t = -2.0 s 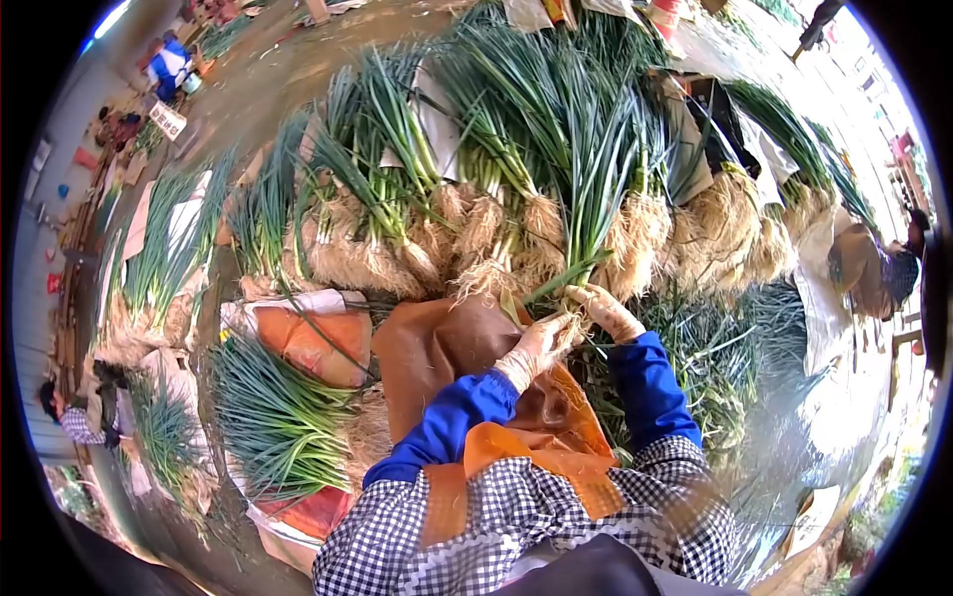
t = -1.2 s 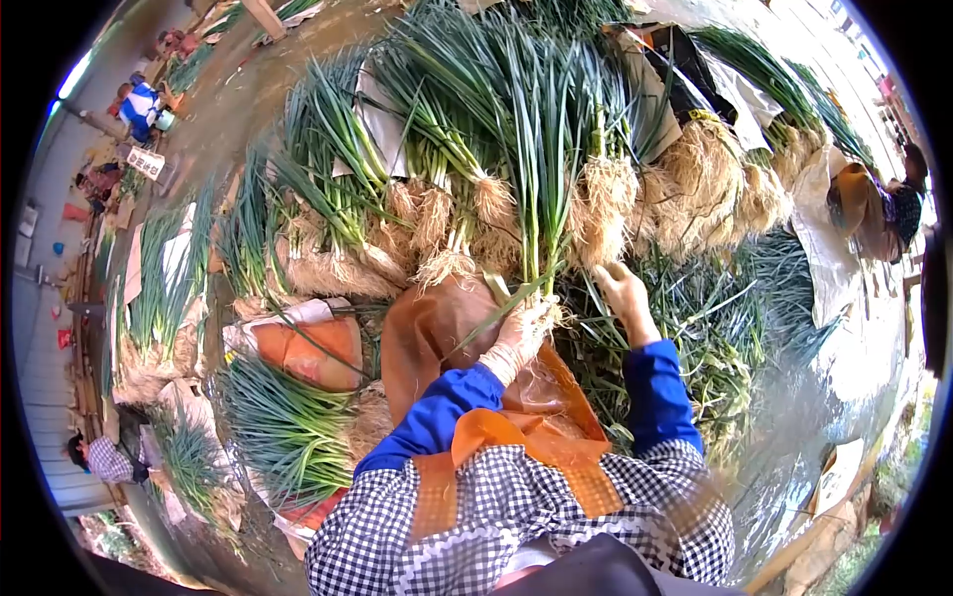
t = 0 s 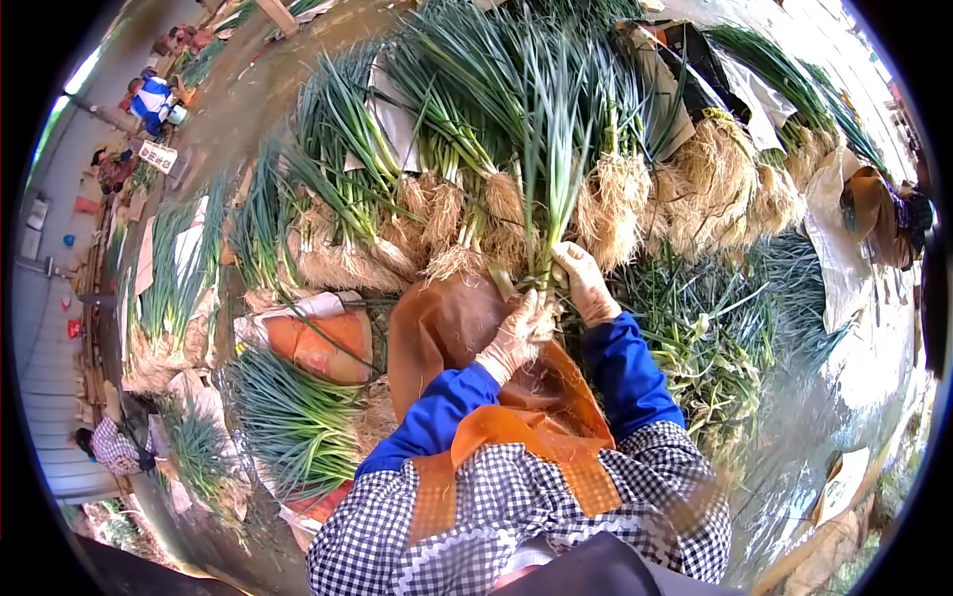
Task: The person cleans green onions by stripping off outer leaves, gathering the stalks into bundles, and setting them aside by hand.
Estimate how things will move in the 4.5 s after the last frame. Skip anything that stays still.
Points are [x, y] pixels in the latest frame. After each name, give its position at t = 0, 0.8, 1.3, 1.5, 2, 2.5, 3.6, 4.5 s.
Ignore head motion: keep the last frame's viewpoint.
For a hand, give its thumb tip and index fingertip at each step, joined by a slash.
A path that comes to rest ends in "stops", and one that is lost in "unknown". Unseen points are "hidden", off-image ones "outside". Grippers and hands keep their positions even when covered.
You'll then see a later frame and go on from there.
bunch of green onions: [549, 216] [544, 212] [558, 198] [562, 210] [565, 211] [563, 207] [540, 184] [465, 228]
left hand: [532, 294]/[548, 294] [531, 293]/[538, 286] [552, 302]/[538, 272] [558, 310]/[551, 282] [561, 304]/[557, 291] [544, 297]/[547, 288] [522, 259]/[538, 263] [542, 301]/[543, 299]
right hand: [555, 249]/[551, 258] [539, 300]/[544, 297] [538, 249]/[540, 240] [562, 246]/[555, 248] [567, 349]/[582, 353] [559, 285]/[564, 286] [582, 279]/[588, 273] [536, 272]/[549, 280]

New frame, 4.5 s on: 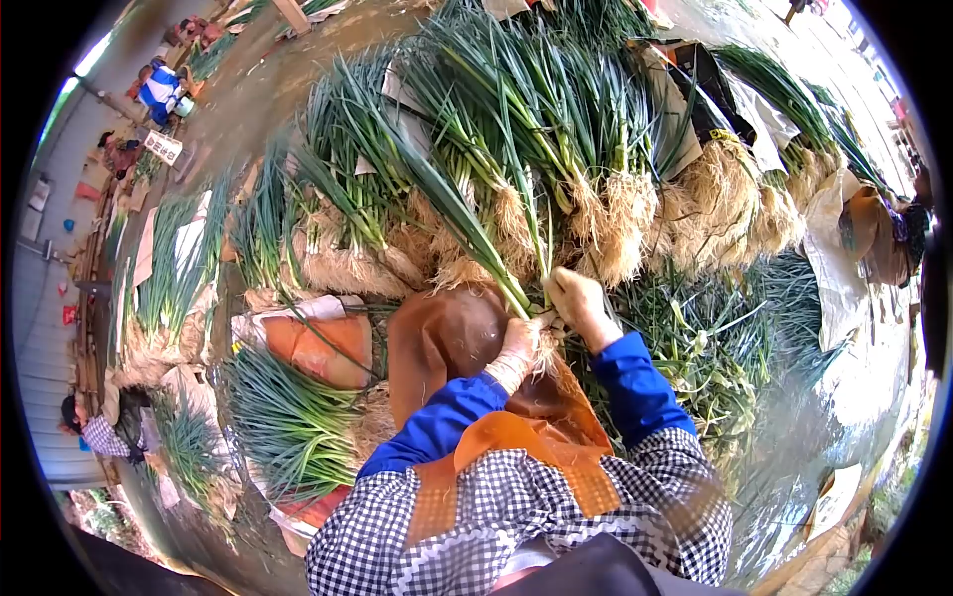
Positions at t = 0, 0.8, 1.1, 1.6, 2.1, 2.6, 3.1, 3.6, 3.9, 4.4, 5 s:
bunch of green onions: [476, 238] [437, 232] [464, 259] [476, 255] [473, 257] [466, 251] [462, 246] [458, 238] [397, 216] [402, 243] [438, 259]
green onion stalk: [560, 156] [550, 144] [564, 210] [548, 219] [551, 214] [532, 213] [536, 206] [523, 205] [438, 165] hidden hidden
small clump of green onions: [476, 155] [476, 155] [476, 155] [476, 155] [476, 155] [476, 155] [476, 155] [476, 155] [483, 159] [552, 221] [526, 229]
left hand: [549, 313]/[550, 311] [525, 291]/[518, 285] [563, 325]/[564, 323] [545, 313]/[553, 308] [549, 322]/[548, 319] [520, 301]/[529, 303] [527, 315]/[537, 312] [509, 313]/[529, 297] [459, 282]/[467, 263] [470, 307]/[482, 302] [538, 320]/[542, 308]
right hand: [546, 285]/[557, 293] [562, 192]/[570, 194] [550, 271]/[553, 277] [634, 362]/[641, 360] [547, 258]/[548, 272] [597, 352]/[600, 374] [536, 247]/[530, 250] [613, 338]/[616, 347] [493, 197]/[515, 183] [583, 285]/[568, 282] [546, 229]/[536, 232]

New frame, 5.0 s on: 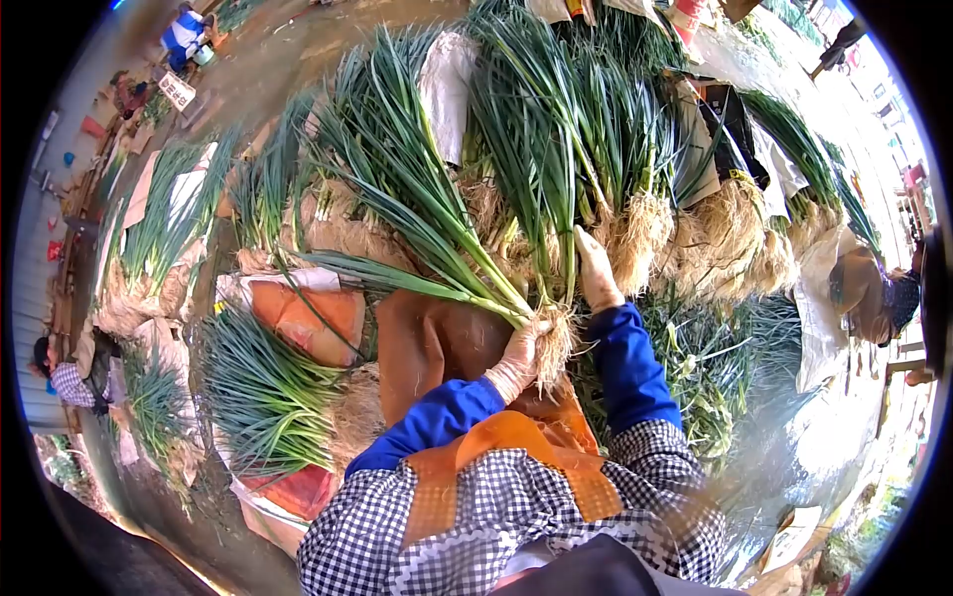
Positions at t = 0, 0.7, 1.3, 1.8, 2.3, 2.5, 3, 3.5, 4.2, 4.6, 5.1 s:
bunch of green onions: [459, 246] [479, 246] [476, 248] [471, 249] [481, 241] [474, 243] [480, 247] [478, 247] [478, 247] [474, 241] [472, 239]
small clump of green onions: [548, 231] [533, 230] [528, 232] [524, 219] [526, 228] [523, 222] [530, 226] hidden hidden hidden hidden
left hand: [551, 322]/[555, 310] [540, 315]/[549, 309] [532, 311]/[544, 307] [524, 307]/[538, 305] [522, 305]/[544, 311] [519, 303]/[541, 305] [533, 315]/[540, 309] [518, 302]/[534, 299] [523, 318]/[536, 317] [503, 306]/[512, 314] [505, 310]/[511, 320]
right hand: [572, 234]/[560, 235] [581, 325]/[580, 322] [558, 338]/[559, 341] [531, 252]/[543, 256] [602, 340]/[607, 335] [539, 247]/[535, 243] [551, 264]/[563, 274] [660, 312]/[659, 330] [548, 316]/[557, 322] [537, 266]/[527, 262] [568, 321]/[564, 329]

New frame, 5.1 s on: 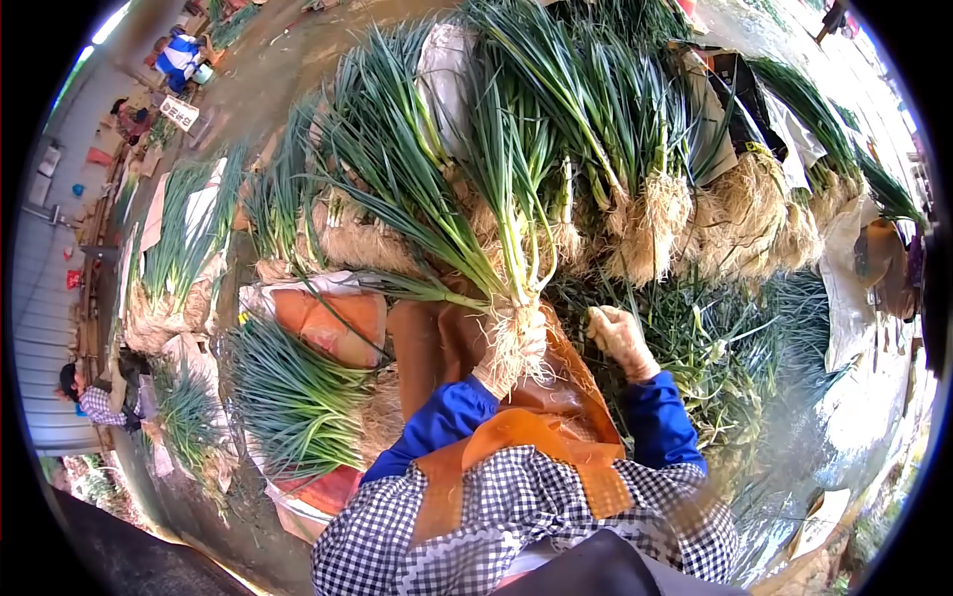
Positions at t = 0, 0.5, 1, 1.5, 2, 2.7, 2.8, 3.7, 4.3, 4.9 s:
bunch of green onions: [481, 235] [482, 234] [482, 238] [481, 234] [472, 233] [478, 234] [475, 233] [449, 238] stops
left hand: [519, 306]/[526, 316] [517, 306]/[531, 314] [498, 295]/[536, 304] [520, 301]/[535, 297] [504, 294]/[532, 299] [503, 295]/[528, 311] [507, 303]/[528, 305] [497, 322]/[507, 303] [482, 313]/[506, 306] [474, 308]/[495, 300]
right hand: [586, 312]/[583, 320] [541, 241]/[531, 243] [565, 249]/[567, 244] [557, 286]/[553, 300] [542, 268]/[556, 253] [568, 279]/[554, 281] [529, 267]/[518, 268] [514, 246]/[519, 256] [508, 273]/[508, 278] [511, 305]/[518, 306]

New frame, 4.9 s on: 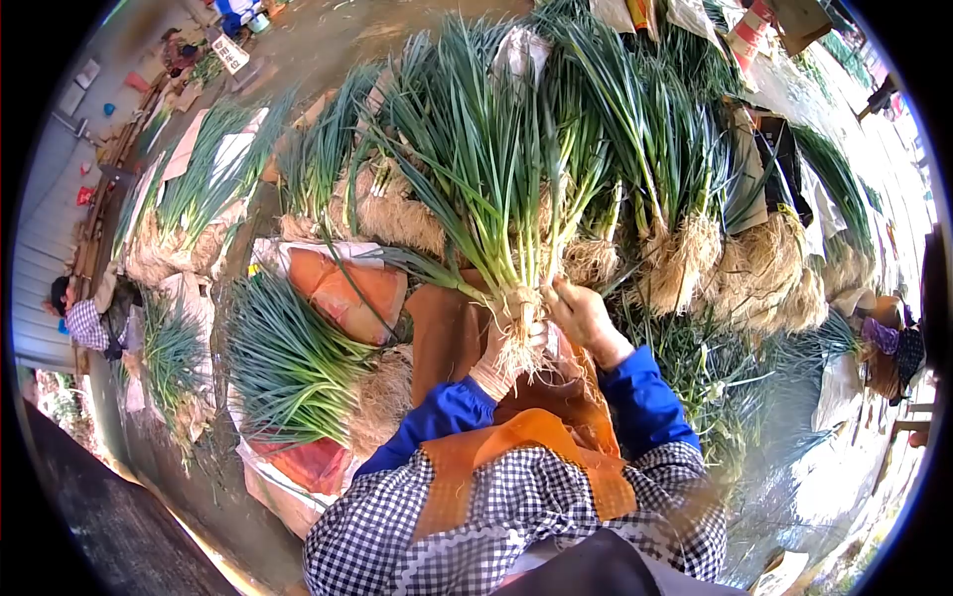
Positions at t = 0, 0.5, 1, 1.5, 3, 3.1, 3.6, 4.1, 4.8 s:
bunch of green onions: [503, 223] [512, 227] [513, 238] [510, 232] [478, 238] [491, 238] [499, 236] [504, 231] [493, 222]
left hand: [515, 302]/[536, 298] [532, 308]/[545, 299] [540, 310]/[552, 299] [533, 313]/[544, 302] [502, 306]/[523, 291] [508, 305]/[533, 287] [522, 305]/[543, 296] [521, 284]/[546, 282] [518, 285]/[540, 284]
right hand: [550, 306]/[556, 309] [568, 287]/[574, 280] [627, 313]/[627, 316] [559, 298]/[556, 277] [612, 274]/[606, 274] [588, 276]/[584, 272] [557, 327]/[552, 317] [626, 336]/[627, 312] [552, 287]/[551, 262]

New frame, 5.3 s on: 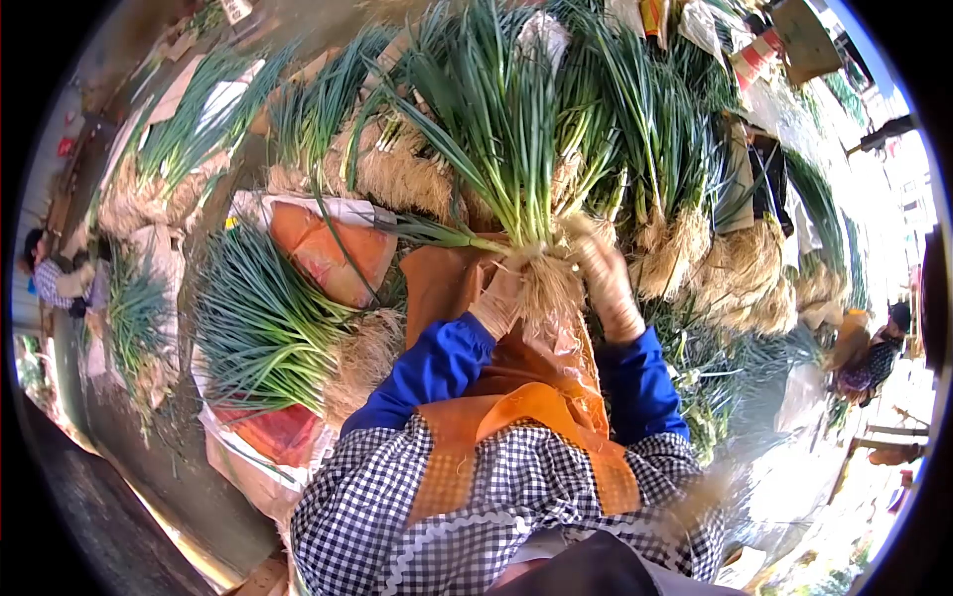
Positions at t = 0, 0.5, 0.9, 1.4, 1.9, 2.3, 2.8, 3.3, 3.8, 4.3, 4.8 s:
bunch of green onions: [518, 182] [480, 113] [449, 85] [175, 167] [170, 252] [207, 242] [217, 255] [188, 243] [213, 268] [133, 245] [281, 347]
left hand: [535, 246]/[554, 239] [493, 163]/[480, 139] [427, 116]/[429, 75] [112, 155]/[123, 132] [107, 285]/[115, 256] [132, 278]/[177, 228] [129, 327]/[176, 267] [95, 295]/[143, 232] [114, 392]/[170, 316] [114, 287]/[138, 254] [336, 381]/[333, 370]
right hand: [589, 237]/[567, 221] [661, 252]/[668, 257] [649, 189]/[630, 228] [645, 234]/[639, 243] [489, 196]/[478, 202] [282, 215]/[281, 225] [540, 215]/[539, 229] [459, 233]/[449, 218] [362, 218]/[366, 229] [686, 319]/[684, 318] [656, 360]/[657, 358]

